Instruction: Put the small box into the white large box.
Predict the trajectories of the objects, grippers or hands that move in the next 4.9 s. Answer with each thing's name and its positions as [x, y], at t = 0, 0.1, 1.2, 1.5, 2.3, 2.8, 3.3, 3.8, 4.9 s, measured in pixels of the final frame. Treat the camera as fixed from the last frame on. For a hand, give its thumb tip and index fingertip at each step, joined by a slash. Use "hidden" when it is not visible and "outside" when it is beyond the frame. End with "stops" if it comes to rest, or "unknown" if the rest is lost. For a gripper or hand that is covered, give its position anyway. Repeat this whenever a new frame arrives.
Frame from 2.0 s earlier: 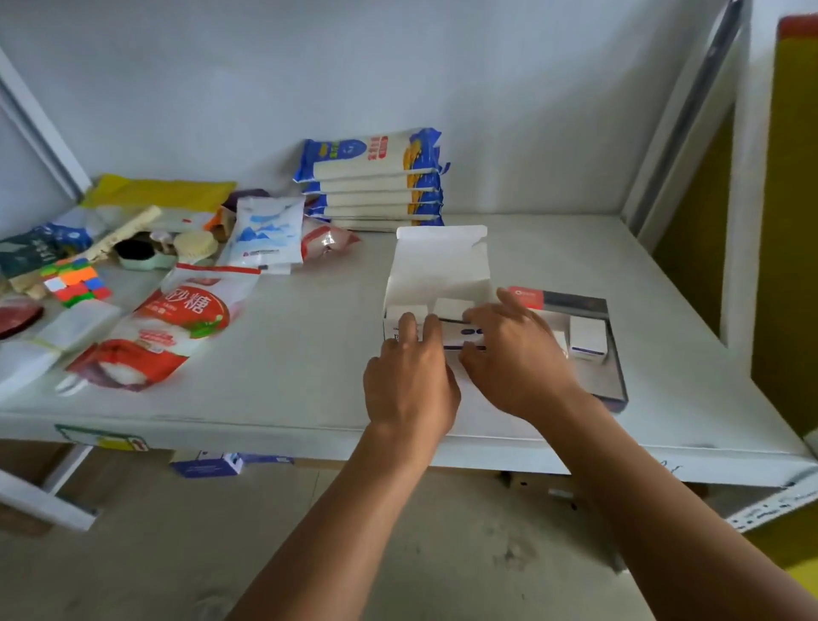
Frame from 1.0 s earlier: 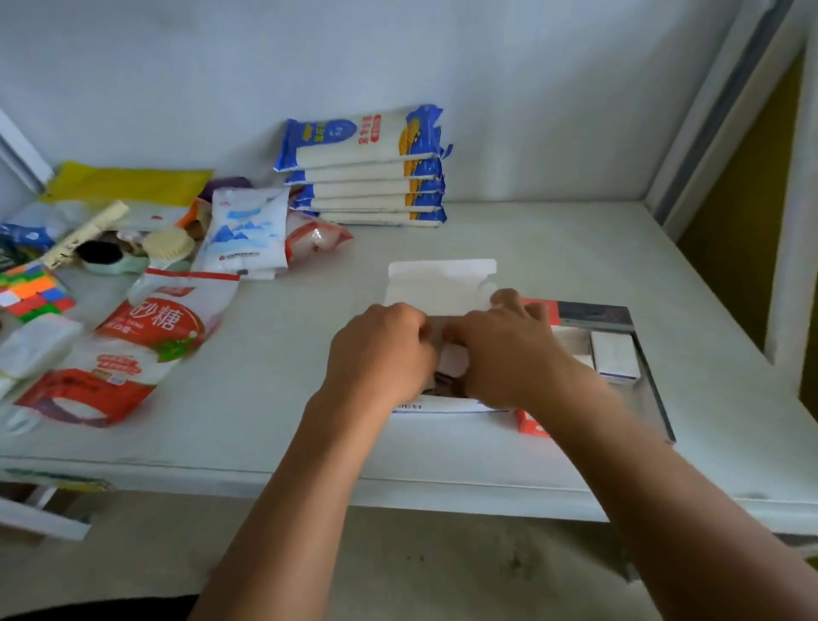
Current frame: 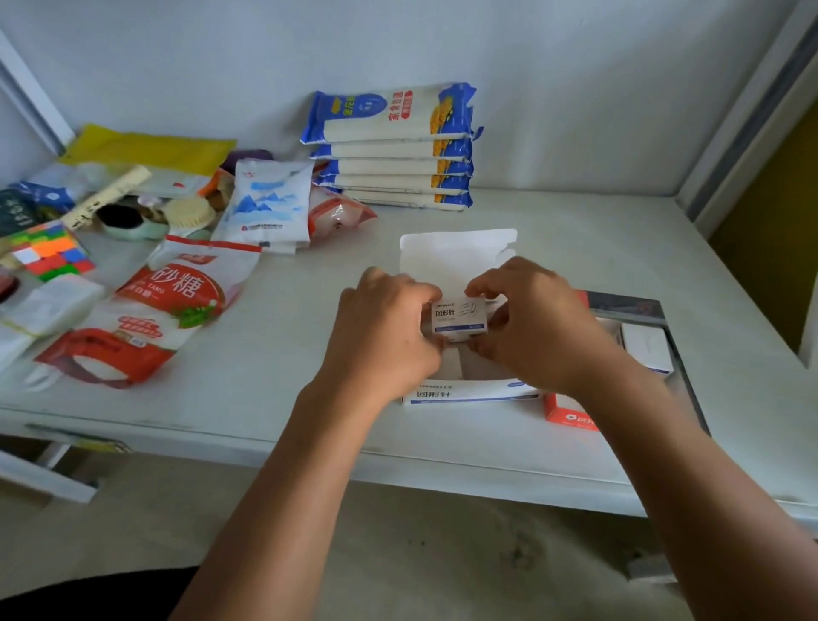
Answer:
small white paper-clip box: [459, 316] [459, 324] [443, 331] [444, 332] [441, 337] [447, 343] [453, 350] [458, 357] hidden
small white paper-clip box: [446, 364] [446, 364] [446, 364] [448, 368] [445, 370] [465, 348] [493, 361] [507, 366] [538, 384]
left hand: [442, 334]/[447, 299] [412, 331]/[425, 276] [414, 331]/[428, 325] [410, 327]/[422, 324] [423, 325]/[421, 321] [471, 357]/[471, 320] [476, 312]/[478, 313] [433, 347]/[455, 328] [446, 348]/[489, 357]
right hand: [471, 340]/[467, 288] [483, 336]/[465, 294] [469, 344]/[464, 349] [433, 369]/[454, 360] [419, 379]/[442, 357] [473, 314]/[461, 344] [488, 347]/[475, 320] [471, 339]/[466, 318] [524, 345]/[511, 349]

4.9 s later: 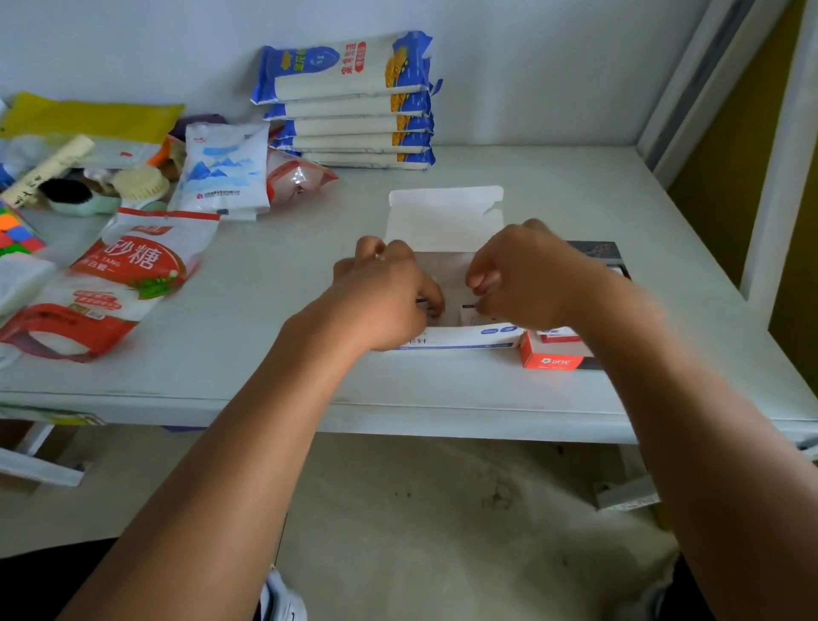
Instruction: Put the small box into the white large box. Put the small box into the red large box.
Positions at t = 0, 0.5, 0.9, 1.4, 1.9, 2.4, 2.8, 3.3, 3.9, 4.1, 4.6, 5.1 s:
small white paper-clip box: [476, 314] [474, 324] [477, 272] [462, 293] [479, 292] [460, 294] [458, 293] [461, 293] [466, 294] stops
small white paper-clip box: [559, 332] [559, 332] [559, 332] [559, 332] [559, 332] [559, 332] [559, 332] [559, 332] [559, 332] [559, 332] [559, 332] [576, 313]
small red staple box: hidden hidden hidden hidden hidden hidden hidden hidden [428, 295] [476, 270] [553, 251] [579, 273]
left hand: [406, 300]/[449, 307] [429, 294]/[455, 289] [470, 246]/[478, 242] [466, 258]/[442, 228] [426, 294]/[434, 259] [397, 290]/[433, 262] [401, 298]/[425, 267] [388, 292]/[411, 274] [394, 278]/[420, 269] [435, 250]/[442, 270] [553, 266]/[540, 233] [589, 317]/[573, 281]
right hand: [480, 292]/[468, 296] [475, 332]/[464, 318] [451, 280]/[483, 243] [470, 316]/[436, 233] [479, 300]/[477, 260] [468, 306]/[486, 269] [449, 307]/[485, 280] [445, 302]/[430, 308] [437, 297]/[432, 264] [490, 287]/[477, 262] [557, 267]/[564, 240] [592, 264]/[577, 260]

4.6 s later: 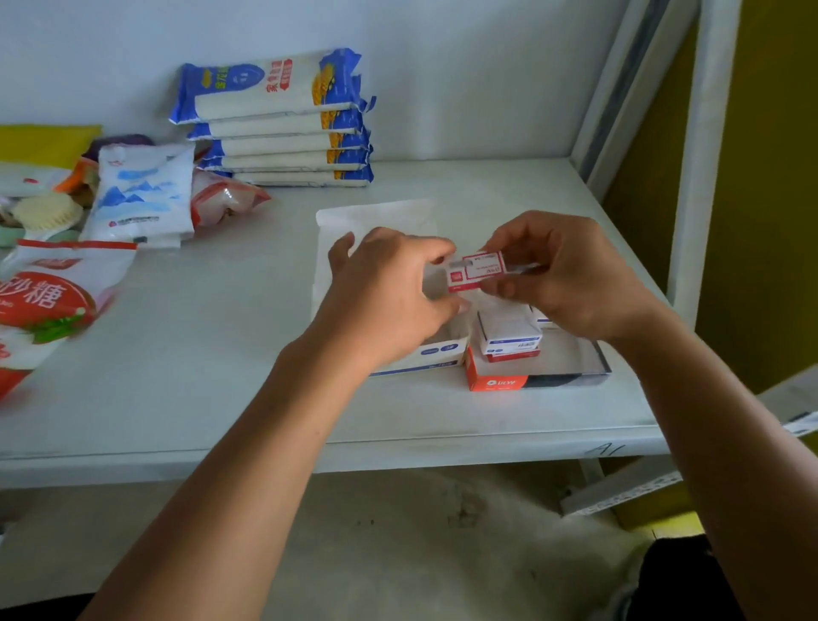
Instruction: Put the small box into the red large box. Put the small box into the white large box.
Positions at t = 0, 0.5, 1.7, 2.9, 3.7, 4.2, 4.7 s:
small white paper-clip box: [509, 329] [511, 329] [497, 286] [388, 267] [367, 284] [353, 337] [352, 341]
small red staple box: [476, 270] [508, 289] hidden hidden hidden hidden hidden
left hand: [475, 286]/[463, 253] [518, 335]/[503, 298] [511, 304]/[498, 279] [370, 285]/[359, 235] [346, 262]/[330, 268] [319, 299]/[321, 293] [312, 305]/[323, 300]
right hand: [481, 287]/[486, 258] [521, 279]/[507, 276] [511, 306]/[501, 281] [367, 269]/[387, 242] [357, 310]/[374, 263] [367, 354]/[355, 312] [391, 330]/[396, 332]

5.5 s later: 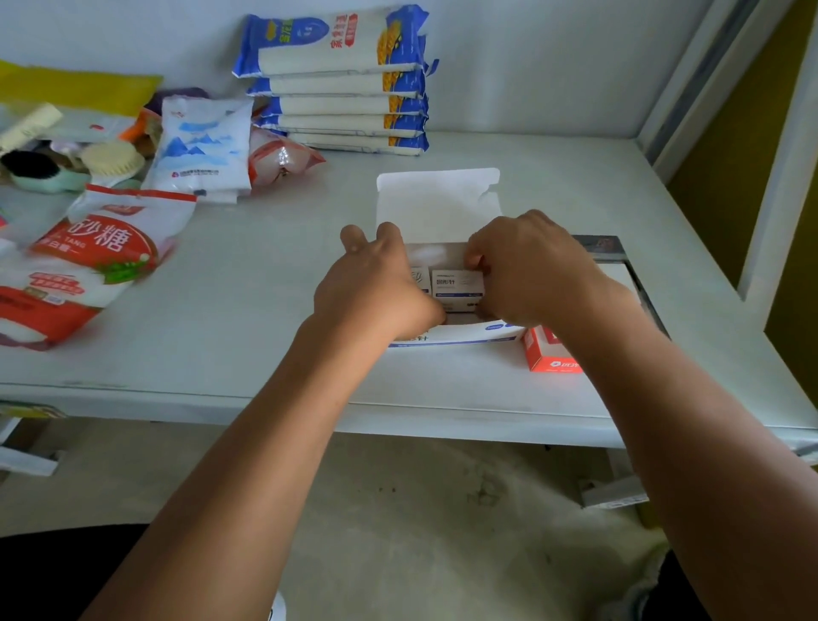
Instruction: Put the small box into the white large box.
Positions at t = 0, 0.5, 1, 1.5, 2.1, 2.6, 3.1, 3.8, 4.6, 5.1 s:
small white paper-clip box: hidden hidden hidden [626, 314] [557, 241] [456, 251] [453, 238] [460, 263] [464, 307] [464, 307]
left hand: [428, 311]/[395, 257] [449, 296]/[399, 256] [477, 242]/[451, 258] [469, 243]/[450, 265] [500, 228]/[478, 274] [469, 282]/[461, 242] [478, 244]/[439, 203] [455, 238]/[441, 269] [389, 227]/[374, 267] [390, 247]/[384, 256]
right hand: [487, 296]/[471, 267] [467, 294]/[480, 290] [586, 293]/[613, 266] [596, 311]/[604, 286] [525, 286]/[541, 214] [473, 284]/[464, 231] [480, 248]/[461, 233] [462, 295]/[431, 246] [476, 321]/[447, 285] [482, 287]/[483, 269]

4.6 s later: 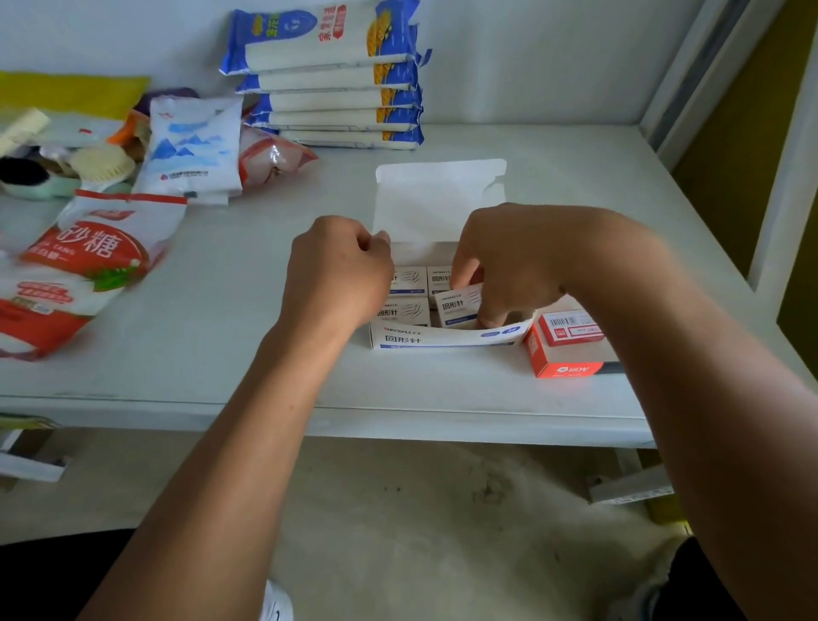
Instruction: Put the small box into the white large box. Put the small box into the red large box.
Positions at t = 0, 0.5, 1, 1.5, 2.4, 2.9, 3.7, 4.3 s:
small red staple box: [559, 277] [559, 277] [559, 277] [553, 284] [553, 281] [550, 271] [582, 272] [582, 272]
small red staple box: [571, 328] [571, 328] [571, 328] [571, 328] [571, 328] [571, 328] [607, 342] [573, 339]
left hand: [381, 225]/[367, 267] [383, 246]/[377, 255] [454, 224]/[442, 217] [534, 289]/[530, 270] [533, 325]/[525, 322] [559, 341]/[539, 321] [540, 326]/[540, 305] [552, 336]/[551, 310]
right hand: [473, 320]/[443, 283] [479, 285]/[480, 265] [588, 254]/[561, 244] [555, 295]/[568, 281] [543, 303]/[565, 278] [544, 285]/[562, 274] [567, 350]/[577, 333] [572, 346]/[572, 324]

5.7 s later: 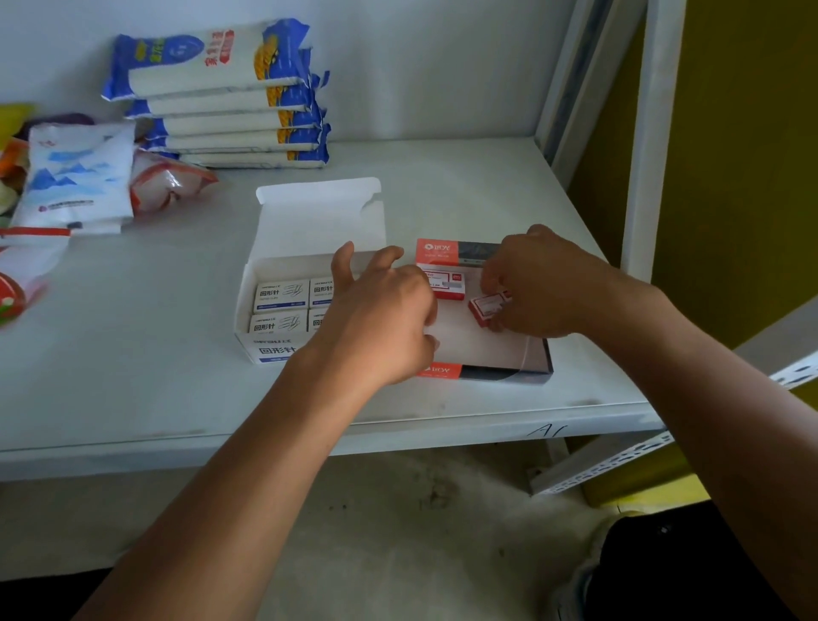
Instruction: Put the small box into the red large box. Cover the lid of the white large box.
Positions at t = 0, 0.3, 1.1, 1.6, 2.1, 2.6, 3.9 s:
large white paper-clip box with lid: [313, 310] [313, 310] [313, 310] [313, 310] [313, 315] [321, 313] [323, 275]
large red and black open box: [479, 312] [479, 311] [466, 310] stops
small red staple box: [489, 306] [491, 292] [472, 280] [443, 283] [410, 287] stops
left hand: [436, 338]/[427, 319] [433, 331]/[426, 323] [426, 321]/[439, 312] [258, 207]/[229, 194] [221, 213]/[265, 237] [290, 290]/[298, 262] [325, 262]/[272, 238]
right hand: [484, 318]/[484, 289] [481, 305]/[503, 252] [470, 290]/[497, 255] [364, 239]/[390, 207] [370, 236]/[369, 218] [360, 300]/[364, 276] [392, 312]/[387, 285]

